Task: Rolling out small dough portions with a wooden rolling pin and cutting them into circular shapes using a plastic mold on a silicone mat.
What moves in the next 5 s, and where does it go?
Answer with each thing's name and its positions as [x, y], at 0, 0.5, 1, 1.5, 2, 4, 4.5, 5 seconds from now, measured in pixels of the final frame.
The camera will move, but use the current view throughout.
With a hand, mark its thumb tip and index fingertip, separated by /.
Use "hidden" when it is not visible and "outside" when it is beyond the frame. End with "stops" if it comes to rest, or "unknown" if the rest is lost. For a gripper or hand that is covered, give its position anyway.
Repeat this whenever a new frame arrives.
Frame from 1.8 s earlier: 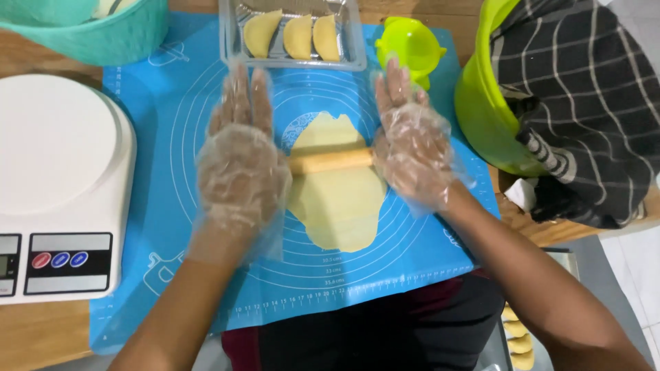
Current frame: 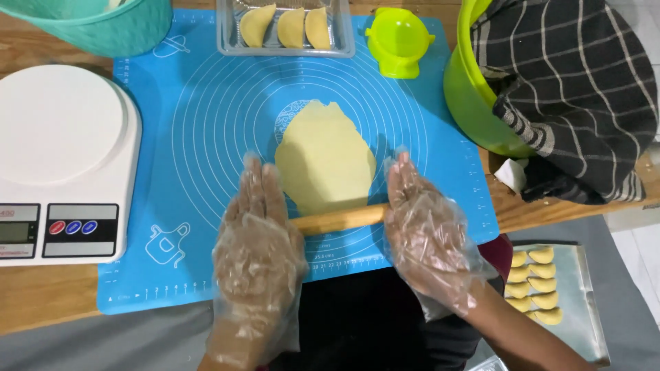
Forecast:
wooden rolling pin: [338, 220] [333, 185] [334, 212] [326, 141] [331, 165] [322, 99] [323, 97] [327, 131]
left hand: [287, 221]/[264, 165] [271, 160]/[259, 99] [294, 215]/[274, 164] [294, 65]/[253, 4] [302, 140]/[267, 76] [292, 23]/outside [297, 31]/outside [281, 130]/[268, 68]
right hand: [412, 195]/[400, 157] [374, 148]/[377, 99] [377, 200]/[382, 142] [349, 77]/[367, 15] [359, 128]/[359, 77] [337, 31]/outside [341, 28]/outside [399, 70]/[381, 36]

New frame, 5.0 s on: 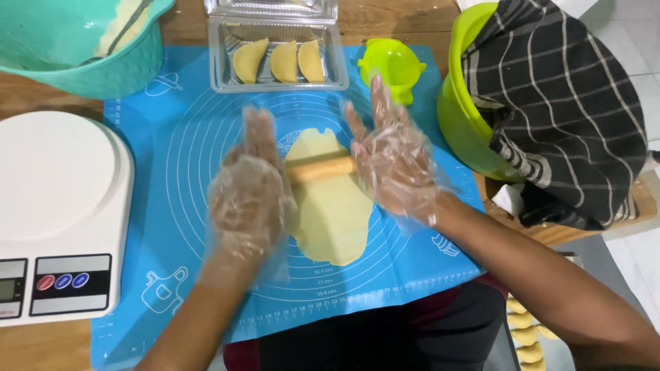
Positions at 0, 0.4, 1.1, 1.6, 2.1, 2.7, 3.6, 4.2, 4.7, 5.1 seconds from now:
wooden rolling pin: [324, 168] [339, 197] [351, 248] [358, 288] [443, 174] [430, 164] stops
left hand: [276, 166]/[261, 107] [303, 230]/[292, 179] [319, 313]/[297, 258] [297, 274]/[282, 239] [289, 171]/[316, 121] [309, 155]/[308, 129] [289, 142]/[299, 138] [313, 137]/[310, 125] [321, 146]/[307, 135] [322, 136]/[325, 146]
right hand: [394, 108]/[374, 76] [376, 197]/[365, 152] [401, 272]/[382, 233] [416, 266]/[399, 258] [483, 217]/[481, 187] [465, 204]/[475, 171] [466, 205]/[481, 167] [462, 202]/[479, 167] [463, 205]/[480, 166] [461, 203]/[471, 167]

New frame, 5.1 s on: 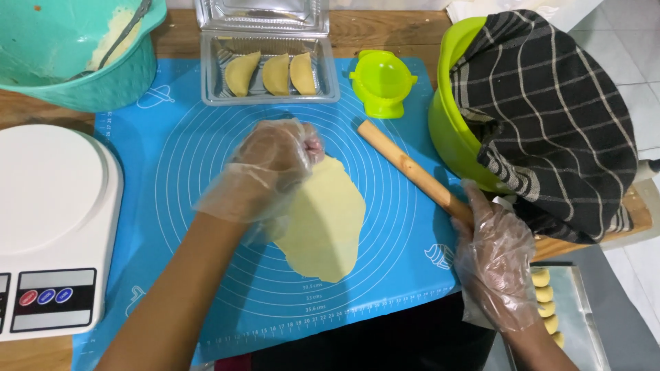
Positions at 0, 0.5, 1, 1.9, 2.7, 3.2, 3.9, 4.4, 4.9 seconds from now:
wooden rolling pin: [421, 178] [416, 174] [421, 189] [421, 189] [421, 189] [412, 183] [418, 174] [346, 241] [327, 210]
flat sheet of pale yellow dough: [320, 215] [321, 234] [322, 249] [341, 262] [319, 234] stops
left hand: [315, 151]/[318, 161] [332, 189]/[335, 196] [323, 211]/[332, 222] [271, 255]/[283, 242] [265, 202]/[266, 193] [348, 281]/[330, 220] [327, 220]/[327, 178] [307, 193]/[289, 137] [323, 161]/[299, 101]
right hand: [455, 217]/[465, 182] [450, 201]/[452, 176] [356, 245]/[367, 226] [403, 229]/[407, 220] [347, 191]/[342, 178] [426, 193]/[430, 163] [423, 189]/[442, 170] [368, 235]/[354, 224] [360, 190]/[363, 137]

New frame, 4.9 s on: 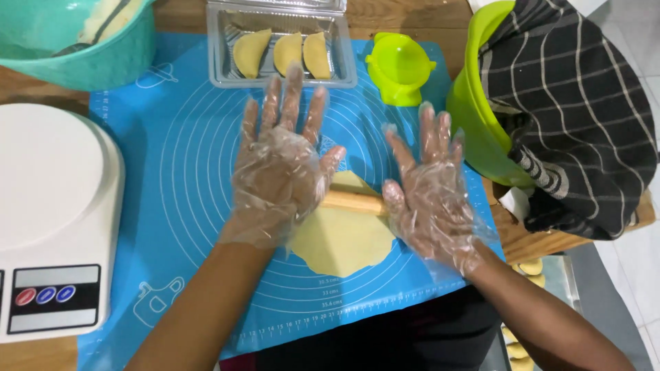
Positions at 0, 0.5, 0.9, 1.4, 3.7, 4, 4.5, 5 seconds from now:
wooden rolling pin: [354, 202] [356, 182] [357, 172] [358, 162] [358, 177] [361, 202] [354, 184] [351, 178]
left hand: [344, 149]/[321, 84] [342, 105]/[306, 39] [338, 79]/[296, 21] [332, 61]/[293, 8] [294, 129]/[306, 56] [303, 178]/[302, 108] [286, 139]/[299, 81] [281, 145]/[296, 74]
right hand: [385, 181]/[389, 125] [393, 134]/[410, 77] [394, 113]/[409, 61] [395, 92]/[447, 35] [393, 136]/[415, 69] [396, 182]/[408, 126] [396, 142]/[409, 91] [406, 142]/[404, 84]

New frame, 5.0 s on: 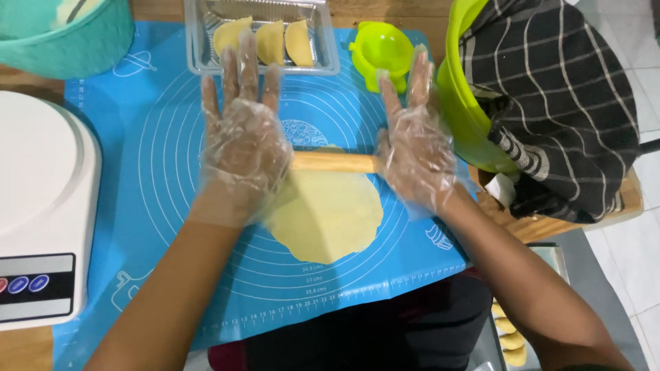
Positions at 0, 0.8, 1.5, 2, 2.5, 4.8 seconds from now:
wooden rolling pin: [333, 163] [343, 193] [342, 217] [346, 242] [349, 259] [336, 228]
left hand: [263, 132]/[276, 58] [279, 159]/[270, 90] [302, 169]/[289, 109] [290, 209]/[285, 149] [303, 249]/[273, 200] [307, 227]/[270, 158]
right hand: [390, 128]/[386, 67] [386, 166]/[398, 97] [382, 183]/[383, 131] [406, 206]/[424, 144] [394, 246]/[392, 193] [382, 184]/[382, 135]

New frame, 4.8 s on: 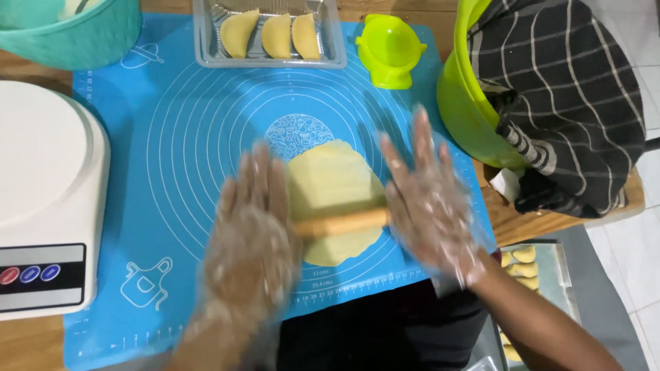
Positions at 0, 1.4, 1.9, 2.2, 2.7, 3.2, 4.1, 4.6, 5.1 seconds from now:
wooden rolling pin: [340, 223] [338, 165] [333, 133] [336, 139] [326, 134] [320, 205] [281, 140] [315, 186] [314, 196]
left hand: [311, 223]/[275, 154] [300, 122]/[281, 51] [286, 38]/outside [299, 111]/[274, 20] [272, 146]/[270, 142] [284, 194]/[258, 144] [226, 42]/outside [256, 166]/[224, 99] [266, 156]/[228, 95]
right hand: [385, 179]/[386, 130] [366, 111]/[372, 54] [373, 48]/outside [444, 28]/outside [373, 146]/[360, 123] [353, 200]/[339, 174] [303, 75]/[312, 11] [341, 185]/[330, 117] [331, 144]/[327, 82]

